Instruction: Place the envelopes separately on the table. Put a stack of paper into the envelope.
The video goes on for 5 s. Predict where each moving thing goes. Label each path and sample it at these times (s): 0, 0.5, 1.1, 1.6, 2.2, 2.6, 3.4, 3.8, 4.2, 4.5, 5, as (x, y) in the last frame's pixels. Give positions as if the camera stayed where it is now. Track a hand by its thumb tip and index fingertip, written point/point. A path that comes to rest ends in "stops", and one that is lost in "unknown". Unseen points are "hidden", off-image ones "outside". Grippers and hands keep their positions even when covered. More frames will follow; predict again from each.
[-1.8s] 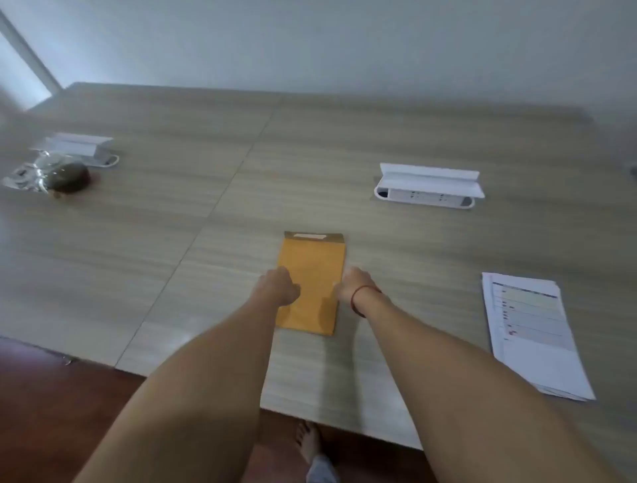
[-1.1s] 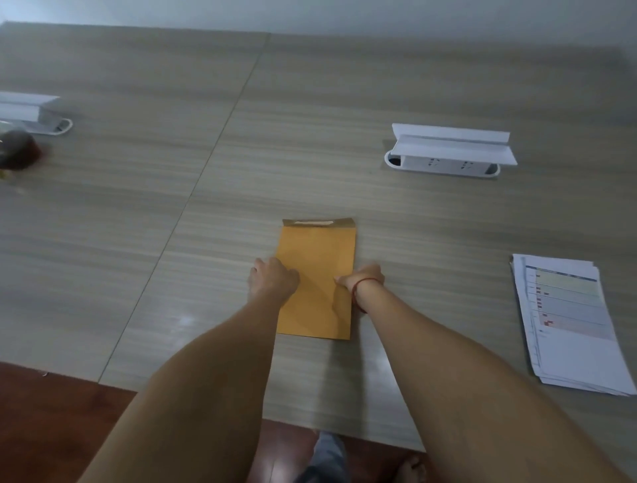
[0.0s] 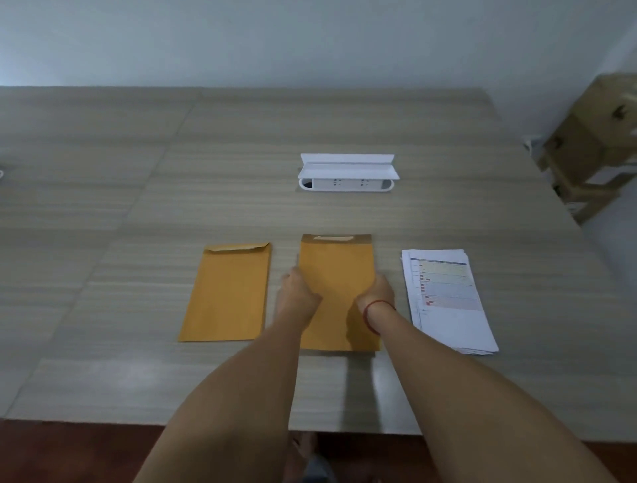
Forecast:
manila envelope: (338, 293) (346, 295) (360, 296) (360, 296) (360, 296) (360, 296) (360, 296) (360, 296) (351, 291) stops
paper stack with colored chart: (448, 300) (448, 300) (448, 300) (448, 300) (444, 306) (449, 302) (417, 275) (363, 252) (368, 208) (367, 204) (366, 200)
white seal strip: (333, 238) (344, 245) (343, 243) (343, 243) (343, 243) (343, 243) (343, 243) hidden hidden hidden hidden
left hand: (321, 294)/(300, 274) (340, 273)/(324, 242) (370, 269)/(357, 262) (426, 299)/(413, 298) (432, 308)/(429, 301) (429, 294)/(427, 289) (397, 262)/(399, 260) (338, 240)/(338, 239) (343, 265)/(336, 249) (351, 271)/(342, 246) (349, 272)/(346, 253)
right hand: (364, 299)/(368, 285) (367, 266)/(369, 241) (414, 270)/(409, 254) (465, 300)/(478, 294) (469, 307)/(474, 305) (460, 299)/(478, 300) (441, 276)/(435, 269) (390, 260)/(383, 260) (390, 226)/(387, 220) (383, 223)/(383, 218) (381, 220)/(382, 215)

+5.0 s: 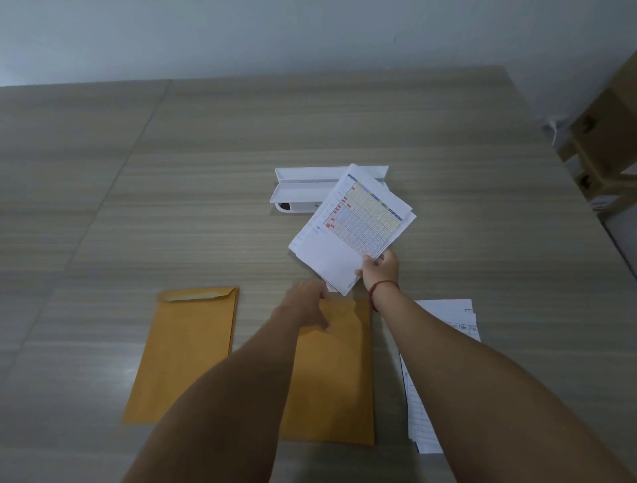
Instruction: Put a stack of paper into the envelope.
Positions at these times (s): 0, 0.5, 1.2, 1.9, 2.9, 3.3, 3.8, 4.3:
manila envelope: (330, 364) (332, 359) (344, 356) (350, 350) (352, 346) (341, 359) (339, 349) (334, 348)
paper stack with colored chart: (351, 230) (334, 266) (342, 272) (345, 264) (342, 263) (342, 272) (337, 262) (343, 261)
left hand: (328, 328)/(326, 300) (326, 295)/(325, 299) (330, 291)/(331, 294) (320, 288)/(324, 294) (324, 280)/(327, 287) (329, 288)/(329, 296) (322, 283)/(325, 292) (326, 279)/(327, 287)
right hand: (369, 258)/(370, 249) (363, 274)/(361, 266) (372, 265)/(372, 268) (367, 260)/(370, 251) (371, 258)/(374, 252) (372, 275)/(371, 269) (365, 248)/(369, 240) (361, 264)/(364, 253)

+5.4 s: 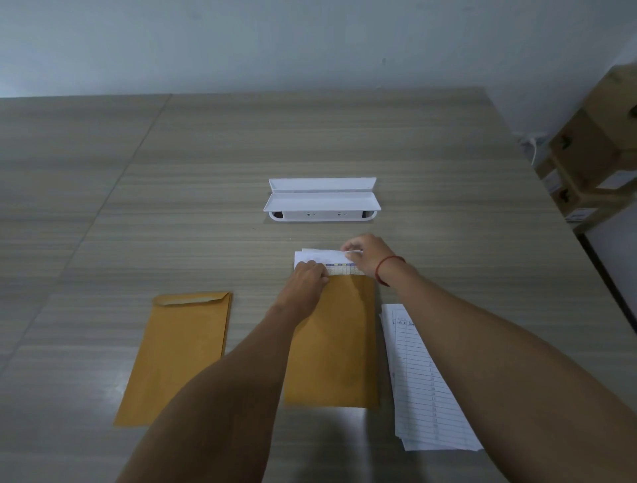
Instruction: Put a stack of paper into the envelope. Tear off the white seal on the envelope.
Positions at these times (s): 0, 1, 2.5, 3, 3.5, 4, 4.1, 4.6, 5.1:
manila envelope: (333, 336) (355, 348) (330, 355) (330, 356) (330, 356) (328, 356) (328, 356) (328, 357) (331, 361)
white seal strip: hidden (330, 278) (322, 287) (321, 287) (321, 287) (319, 286) (318, 287) (370, 259) (357, 249)
left hand: (322, 277)/(322, 281) (319, 291)/(316, 292) (314, 304)/(299, 275) (313, 303)/(298, 275) (313, 303)/(298, 275) (313, 304)/(297, 276) (313, 305)/(297, 276) (314, 307)/(295, 270) (318, 312)/(314, 292)
right hand: (349, 253)/(342, 252) (352, 280)/(343, 283) (337, 288)/(340, 282) (336, 289)/(337, 285) (331, 287)/(336, 285) (327, 285)/(331, 278) (329, 288)/(328, 284) (375, 277)/(369, 272) (342, 307)/(334, 295)

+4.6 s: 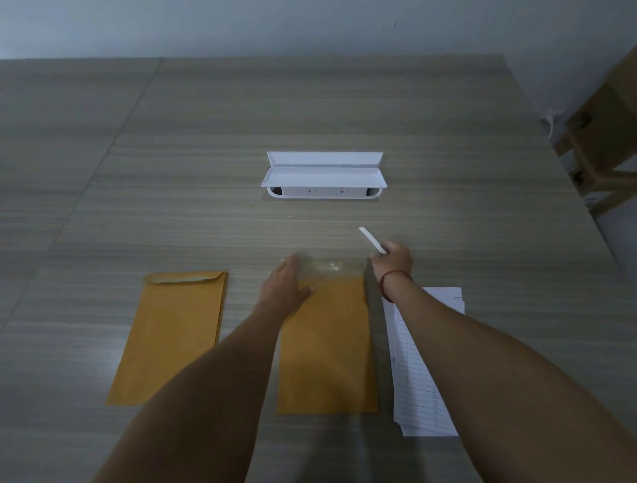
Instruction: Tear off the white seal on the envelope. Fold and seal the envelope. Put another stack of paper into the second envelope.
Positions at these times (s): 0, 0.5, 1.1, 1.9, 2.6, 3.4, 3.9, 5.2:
manila envelope: (326, 340) (330, 344) (329, 343) (326, 342) (315, 260) (313, 248) stops
manila envelope: (171, 335) (171, 335) (171, 335) (171, 335) (171, 335) (171, 335) (182, 334) (320, 387)
white seal strip: (373, 240) (360, 229) stops
left hand: (314, 288)/(294, 250) (317, 293)/(313, 273) (311, 321)/(319, 289) (307, 313)/(304, 286) (308, 232)/(304, 211) (224, 293)/(216, 292) (155, 345)/(144, 336) (291, 370)/(289, 350)
right hand: (379, 259)/(372, 253) (343, 289)/(335, 277) (343, 329)/(334, 290) (339, 317)/(345, 282) (320, 245)/(330, 213) (257, 300)/(266, 275) (191, 330)/(207, 324) (349, 369)/(347, 348)

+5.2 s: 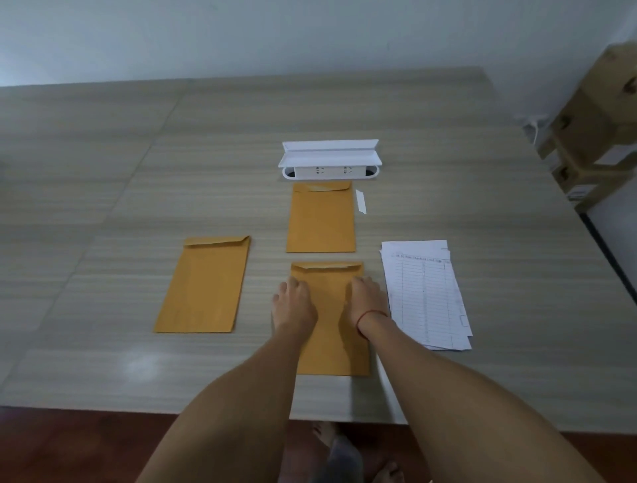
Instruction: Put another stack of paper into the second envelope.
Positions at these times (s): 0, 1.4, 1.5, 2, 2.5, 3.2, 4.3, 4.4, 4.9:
manila envelope: (329, 318) (333, 304) (333, 303) (324, 296) (324, 296) (324, 296) (327, 301) stops
paper stack with printed tables: (424, 294) (424, 294) (424, 294) (424, 299) (423, 302) (396, 264) (348, 206) (345, 207) (347, 200)
left hand: (306, 300)/(304, 287) (328, 275)/(318, 260) (333, 268)/(325, 262) (414, 284)/(389, 273) (418, 303)/(389, 281) (378, 249)/(370, 252) (316, 255)/(310, 249) (325, 266)/(315, 250) (327, 275)/(318, 251)
right hand: (353, 299)/(351, 286) (351, 274)/(352, 246) (362, 269)/(360, 245) (442, 292)/(457, 286) (440, 292)/(443, 289) (422, 258)/(423, 251) (368, 221)/(367, 222) (368, 221)/(365, 221) (363, 220)/(364, 216)

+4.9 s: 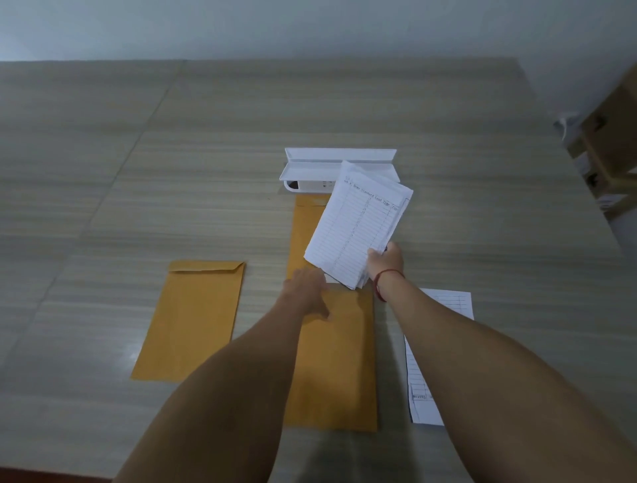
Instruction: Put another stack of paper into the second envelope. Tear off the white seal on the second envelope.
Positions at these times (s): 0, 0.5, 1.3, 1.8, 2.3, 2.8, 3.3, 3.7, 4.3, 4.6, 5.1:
paper stack with printed tables: (358, 226) (343, 244) (345, 264) (337, 261) (334, 256) (330, 259) (336, 270) (339, 275) (340, 278) (340, 281) (339, 285)
left hand: (332, 318)/(322, 286) (322, 290)/(322, 285) (330, 294)/(332, 295) (323, 283)/(323, 286) (321, 281)/(322, 286) (320, 280)/(322, 284) (321, 280)/(325, 282) (321, 282)/(324, 286) (326, 284)/(328, 288) (325, 285)/(327, 288) (330, 285)/(327, 283)
right hand: (376, 252)/(376, 245) (366, 259)/(363, 250) (368, 272)/(372, 260) (356, 281)/(358, 266) (357, 263)/(356, 257) (361, 260)/(361, 258) (361, 277)/(353, 274) (359, 277)/(350, 278) (350, 273)/(345, 272) (357, 281)/(344, 279) (351, 274)/(338, 281)

